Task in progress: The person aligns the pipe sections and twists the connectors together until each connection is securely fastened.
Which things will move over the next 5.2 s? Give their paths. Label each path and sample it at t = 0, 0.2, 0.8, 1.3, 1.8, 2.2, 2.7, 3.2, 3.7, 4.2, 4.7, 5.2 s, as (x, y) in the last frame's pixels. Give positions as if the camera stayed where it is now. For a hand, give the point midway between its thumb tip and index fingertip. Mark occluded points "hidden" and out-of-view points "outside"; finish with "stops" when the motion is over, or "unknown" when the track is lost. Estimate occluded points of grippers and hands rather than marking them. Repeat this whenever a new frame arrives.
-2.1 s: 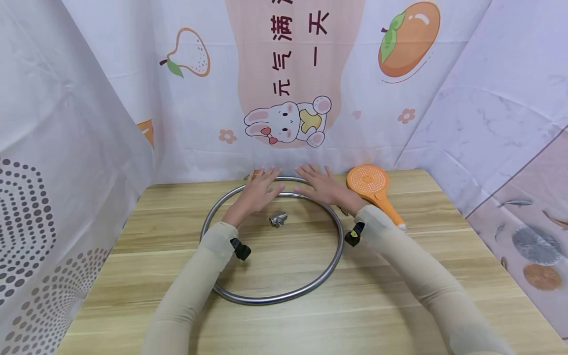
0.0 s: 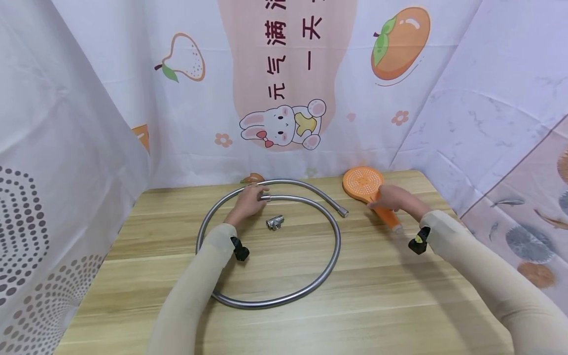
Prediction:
orange handheld shower head: (371, 194) (369, 194) (366, 194) (363, 192) (357, 194) (357, 190) (368, 177) (363, 164) (358, 144) (338, 132) (331, 118) (340, 118)
left hand: (265, 195) (264, 197) (264, 195) (268, 181) (269, 179) (269, 177) (272, 176) (274, 170) (270, 167) (270, 163) (277, 166) (281, 174)
right hand: (375, 205) (377, 208) (376, 215) (366, 213) (357, 211) (357, 207) (356, 193) (353, 181) (345, 168) (328, 159) (319, 146) (318, 139)

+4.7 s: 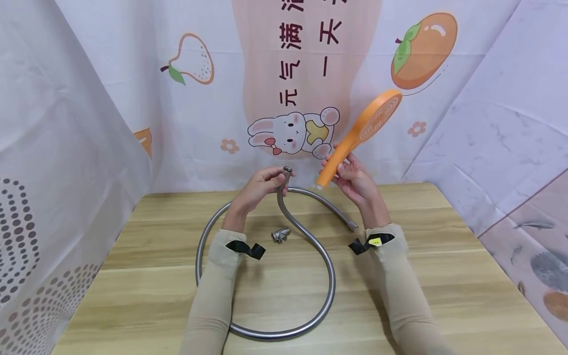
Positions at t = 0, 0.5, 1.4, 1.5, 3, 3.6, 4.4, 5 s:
orange handheld shower head: (359, 133) (374, 138) (368, 136) (367, 136) (370, 137) (374, 135) (377, 133) (378, 132)
left hand: (288, 176) (291, 185) (292, 193) (292, 193) (291, 191) (295, 192) (298, 187) (300, 184)

